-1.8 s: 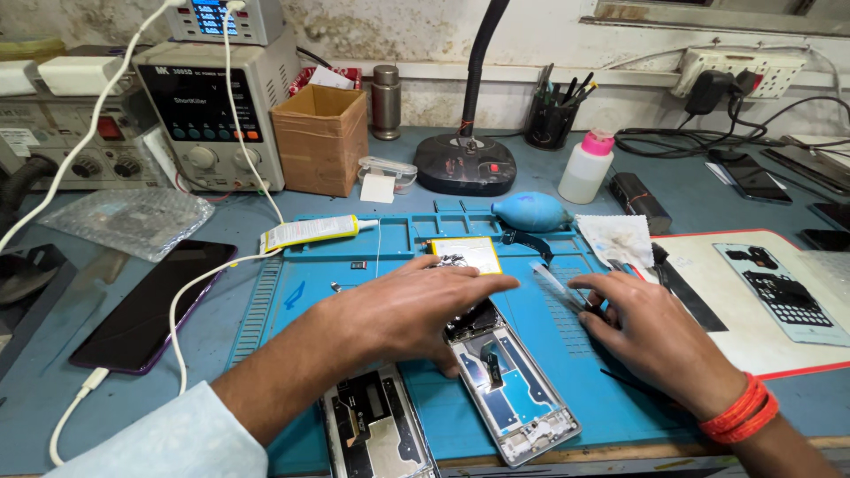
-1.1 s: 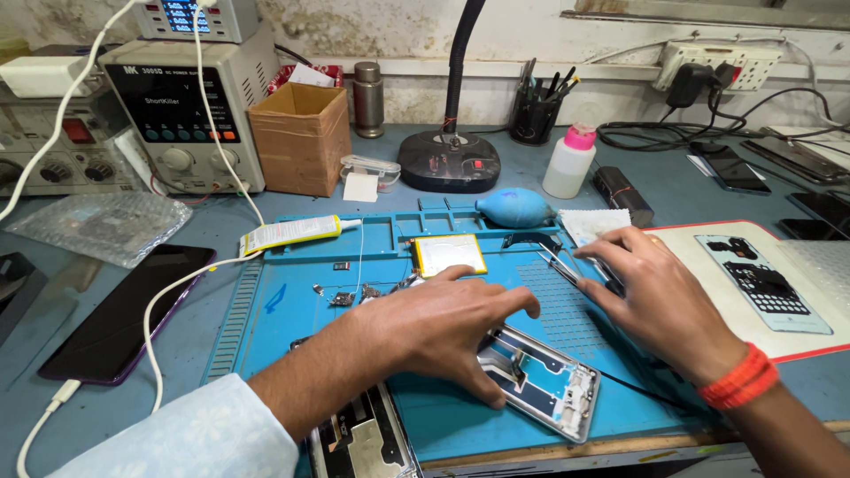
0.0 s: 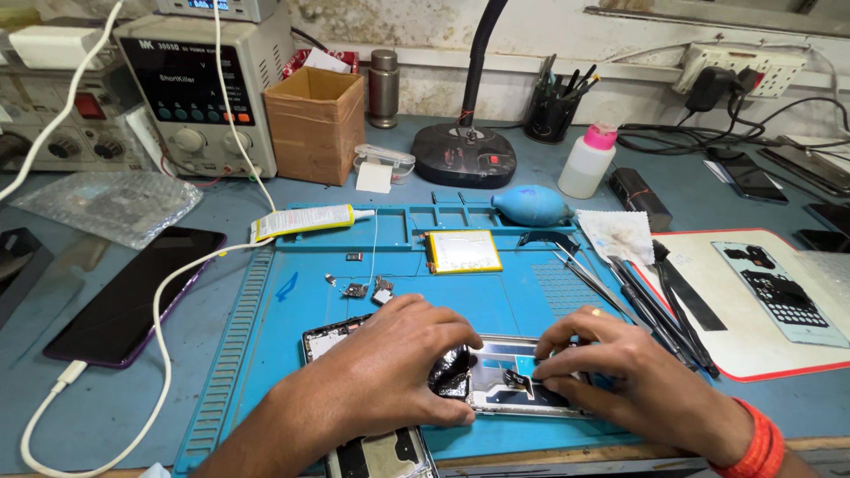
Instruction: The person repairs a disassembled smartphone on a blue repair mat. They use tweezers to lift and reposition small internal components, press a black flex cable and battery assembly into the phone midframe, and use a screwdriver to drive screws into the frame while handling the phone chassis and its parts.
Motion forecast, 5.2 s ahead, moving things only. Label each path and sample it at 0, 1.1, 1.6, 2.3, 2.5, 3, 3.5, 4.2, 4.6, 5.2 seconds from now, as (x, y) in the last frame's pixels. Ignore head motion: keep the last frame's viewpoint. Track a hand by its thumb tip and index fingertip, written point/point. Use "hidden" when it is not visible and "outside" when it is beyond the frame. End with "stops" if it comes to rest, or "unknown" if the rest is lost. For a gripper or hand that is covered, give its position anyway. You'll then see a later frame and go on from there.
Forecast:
silver phone midframe with black foil: (489, 374) (488, 377) (489, 375) (491, 375) (490, 376) (487, 376) (479, 380) (471, 374) stops
left hand: (462, 425)/(472, 347) (471, 428)/(474, 360) (472, 428)/(477, 376) (471, 410)/(470, 377) (470, 420)/(473, 381) (462, 425)/(464, 384) (464, 422)/(474, 356) (431, 416)/(445, 339) (431, 415)/(447, 333) (435, 416)/(448, 332)
right hand: (554, 394)/(536, 381) (538, 391)/(499, 383) (562, 361)/(534, 350) (557, 393)/(524, 388) (557, 400)/(516, 392) (533, 411)/(479, 391) (522, 409)/(476, 390) (495, 400)/(469, 383) (497, 400)/(475, 386) (491, 394)/(478, 381)

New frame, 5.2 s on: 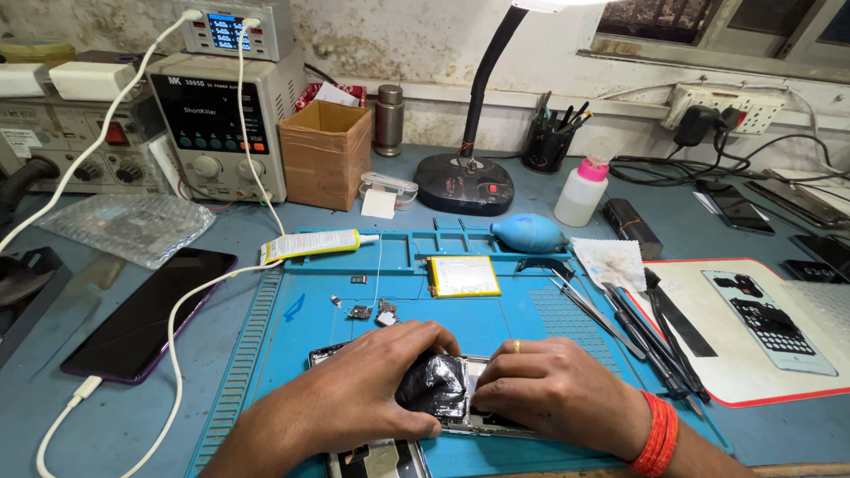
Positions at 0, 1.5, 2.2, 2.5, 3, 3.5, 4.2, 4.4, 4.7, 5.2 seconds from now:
left hand: (434, 438)/(448, 354) (438, 434)/(449, 355) (440, 433)/(452, 357) (441, 435)/(451, 357) (443, 433)/(452, 357) (443, 434)/(452, 358) (444, 432)/(451, 357) stops
right hand: (489, 417)/(476, 404) (485, 417)/(466, 401) (502, 418)/(465, 406) (501, 420)/(466, 406) (508, 420)/(469, 406) (507, 407)/(470, 406) (510, 418)/(470, 400) (512, 420)/(469, 401) (496, 415)/(477, 393) (486, 412)/(480, 398)

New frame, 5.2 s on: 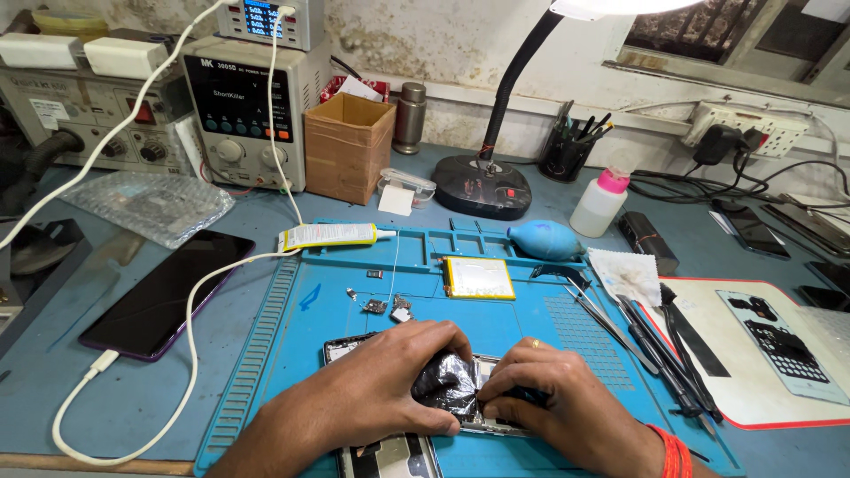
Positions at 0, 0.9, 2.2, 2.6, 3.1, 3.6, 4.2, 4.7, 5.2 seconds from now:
left hand: (456, 436)/(460, 361) (454, 434)/(459, 362) (448, 422)/(461, 380) (449, 423)/(462, 380) (450, 422)/(462, 377) (450, 423)/(461, 378) (452, 425)/(465, 371) (469, 445)/(481, 399) (480, 441)/(477, 413)
right hand: (490, 417)/(486, 402) (515, 438)/(480, 403) (529, 423)/(472, 409) (521, 421)/(471, 408) (535, 429)/(475, 402) (500, 461)/(481, 410) (507, 445)/(484, 399) (527, 392)/(510, 357) (528, 391)/(512, 357)

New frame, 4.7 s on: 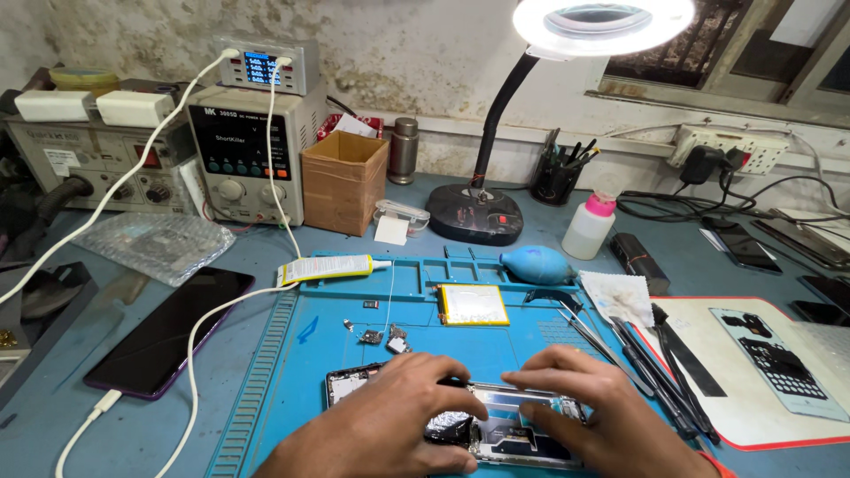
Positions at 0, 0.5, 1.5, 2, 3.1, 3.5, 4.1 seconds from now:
left hand: (469, 475)/(481, 427) (481, 470)/(477, 441) (462, 475)/(480, 410) outside/(483, 399) outside/(485, 390) (472, 475)/(488, 386) (471, 476)/(484, 380)
right hand: (526, 418)/(508, 382) (527, 417)/(510, 382) (520, 454)/(495, 434) (522, 453)/(481, 439) (532, 451)/(473, 445) (517, 460)/(477, 451) (521, 447)/(476, 438)

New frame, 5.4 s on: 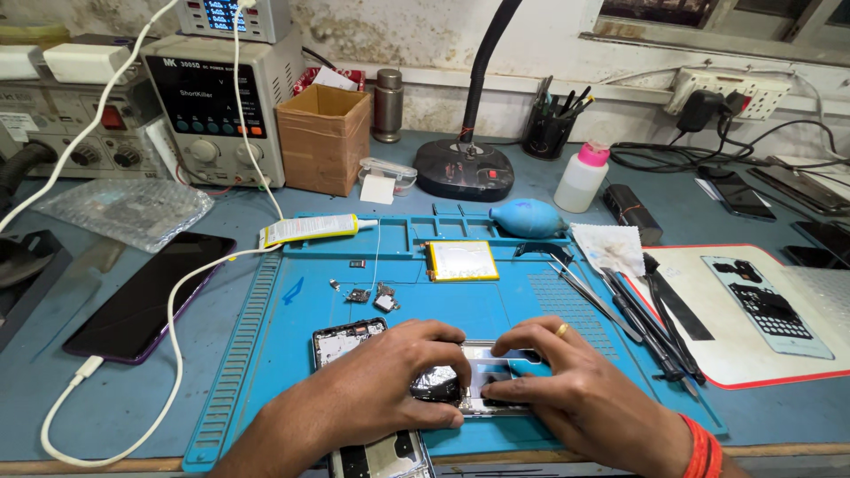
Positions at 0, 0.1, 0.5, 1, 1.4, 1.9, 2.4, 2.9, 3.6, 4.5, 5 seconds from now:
white cleaning cloth: (608, 247) (608, 247) (608, 247) (608, 247) (608, 247) (608, 247) (608, 247) (608, 247) (608, 247) (615, 227) (555, 397)
left hand: (457, 429)/(460, 387) (457, 430)/(459, 393) (458, 429)/(460, 395) (457, 430)/(458, 398) (456, 431)/(461, 398) (453, 430)/(471, 348) (449, 434)/(468, 360) (448, 430)/(458, 351) (442, 392)/(435, 345) (427, 382)/(420, 352) (461, 415)/(461, 367)
right hand: (527, 409)/(487, 394) (518, 412)/(479, 394) (501, 421)/(474, 407) (551, 409)/(510, 391) (517, 420)/(470, 404) (546, 410)/(521, 345) (551, 383)/(534, 324) (556, 378)/(538, 335) (630, 257)/(626, 230) (632, 205)/(631, 213) (523, 395)/(521, 386)

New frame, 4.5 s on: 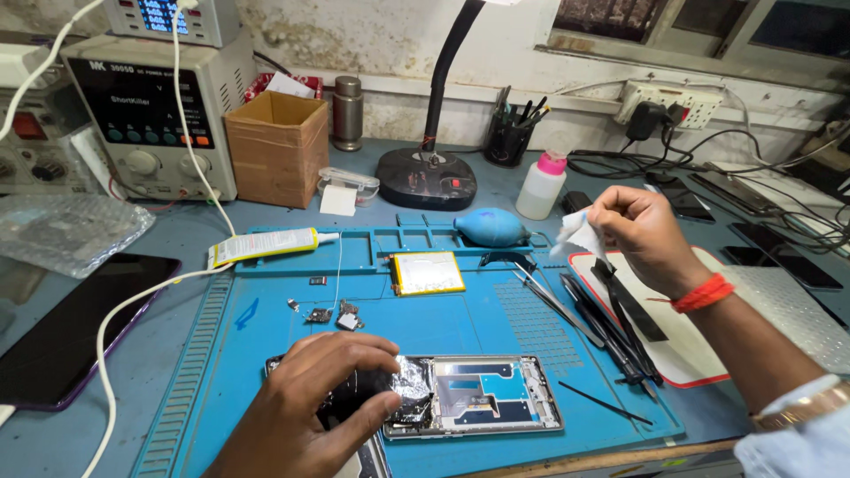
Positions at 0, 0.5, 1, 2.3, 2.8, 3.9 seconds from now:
white cleaning cloth: (576, 235) (528, 410) (487, 419) (498, 411) (494, 417) (553, 333)
left hand: (397, 401)/(389, 370) (434, 433)/(432, 382) (440, 444)/(446, 372) (438, 445)/(442, 371) (436, 447)/(440, 373) (436, 459)/(438, 358)
right hand: (590, 211)/(590, 219) (495, 406)/(492, 397) (486, 418)/(480, 416) (495, 413)/(494, 409) (486, 419)/(488, 415) (563, 328)/(550, 309)

